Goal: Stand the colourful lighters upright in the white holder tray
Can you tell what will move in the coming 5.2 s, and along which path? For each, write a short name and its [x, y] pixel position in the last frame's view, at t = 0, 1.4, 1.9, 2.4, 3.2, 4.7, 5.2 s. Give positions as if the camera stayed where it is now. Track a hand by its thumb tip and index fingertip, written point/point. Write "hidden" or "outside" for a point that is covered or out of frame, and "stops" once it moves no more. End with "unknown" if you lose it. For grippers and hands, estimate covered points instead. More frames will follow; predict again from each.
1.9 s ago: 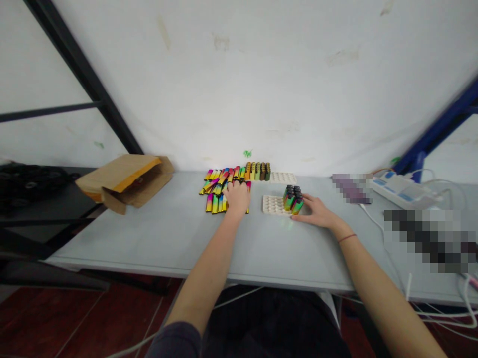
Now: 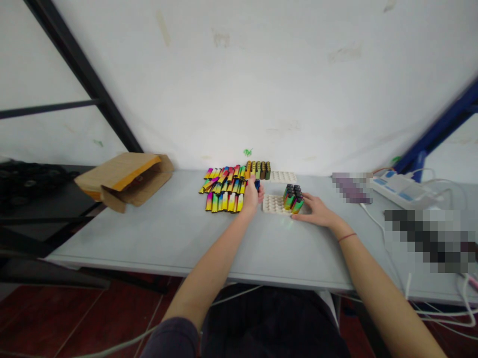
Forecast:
blue gradient lighter: [258, 186] [263, 185] [287, 198] [290, 202] stops
left hand: [253, 169]/[257, 189] [269, 180]/[269, 182] [289, 201]/[291, 199] [290, 205]/[290, 198] [257, 191]/[256, 192] [252, 177]/[258, 189] [246, 173]/[257, 186]

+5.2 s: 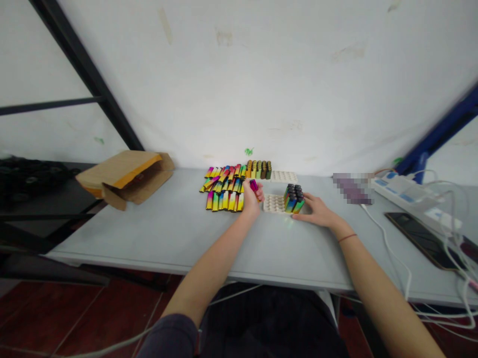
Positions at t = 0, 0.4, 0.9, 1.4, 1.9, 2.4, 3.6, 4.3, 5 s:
magenta and yellow lighter: [255, 188] [257, 186] [255, 186] [263, 182] [279, 187] [281, 188] stops
gold and yellow lighter: [243, 186] [243, 186] [243, 186] [243, 186] [243, 186] [243, 186] [248, 184] [257, 185] [254, 185]
left hand: [247, 172]/[258, 186] [248, 168]/[258, 182] [249, 174]/[255, 187] [265, 174]/[266, 180] [279, 190]/[282, 184] [279, 191]/[281, 184] [258, 183]/[259, 189] [253, 169]/[260, 182] [251, 179]/[254, 188]

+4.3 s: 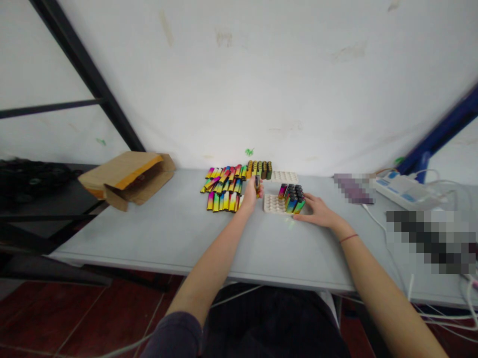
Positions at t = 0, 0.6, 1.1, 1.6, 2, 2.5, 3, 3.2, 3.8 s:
gold and yellow lighter: [258, 185] [254, 186] [256, 186] [264, 183] [279, 191] [281, 192] stops
left hand: [253, 170]/[261, 183] [252, 179]/[254, 188] [252, 178]/[255, 189] [268, 179]/[269, 184] [283, 193]/[284, 188] [283, 196]/[282, 189] [273, 188]/[279, 183] [248, 183]/[252, 182] [247, 198]/[245, 196]

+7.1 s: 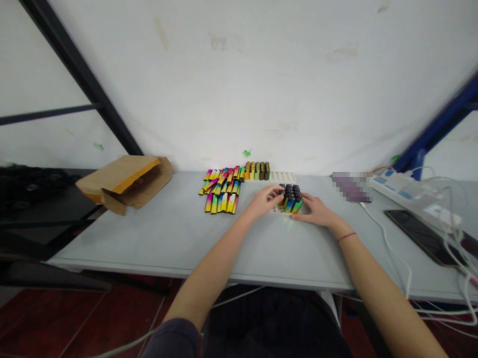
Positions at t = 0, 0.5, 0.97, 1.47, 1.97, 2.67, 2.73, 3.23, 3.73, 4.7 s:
magenta and yellow lighter: [203, 189] [203, 189] [203, 189] [208, 186] [222, 167] [257, 187] [256, 186] [253, 190] [253, 190] hidden
left hand: [283, 196]/[284, 191] [281, 197]/[284, 193] [229, 176]/[232, 176] [214, 184]/[212, 179] [223, 163]/[227, 171] [257, 175]/[258, 186] [254, 174]/[257, 187] [249, 181]/[254, 190] [249, 181]/[253, 190] unknown

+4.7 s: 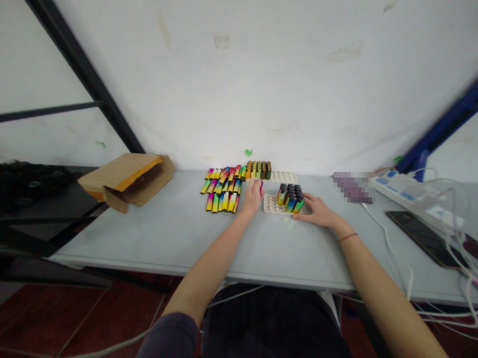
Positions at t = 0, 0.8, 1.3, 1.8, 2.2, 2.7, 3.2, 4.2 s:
silver and yellow lighter: [236, 203] [236, 203] [236, 204] [235, 204] [244, 203] [259, 206] [251, 184] [250, 187]

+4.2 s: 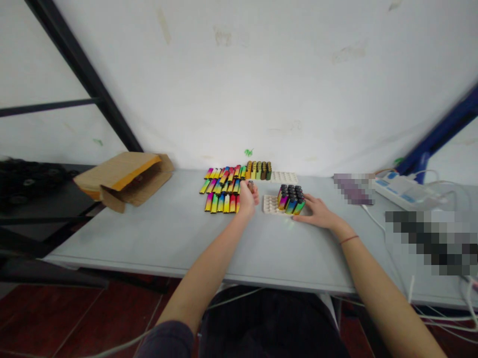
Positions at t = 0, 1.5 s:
silver and yellow lighter: [251, 187] [278, 199]
left hand: [246, 180]/[251, 190] [282, 203]/[282, 199]

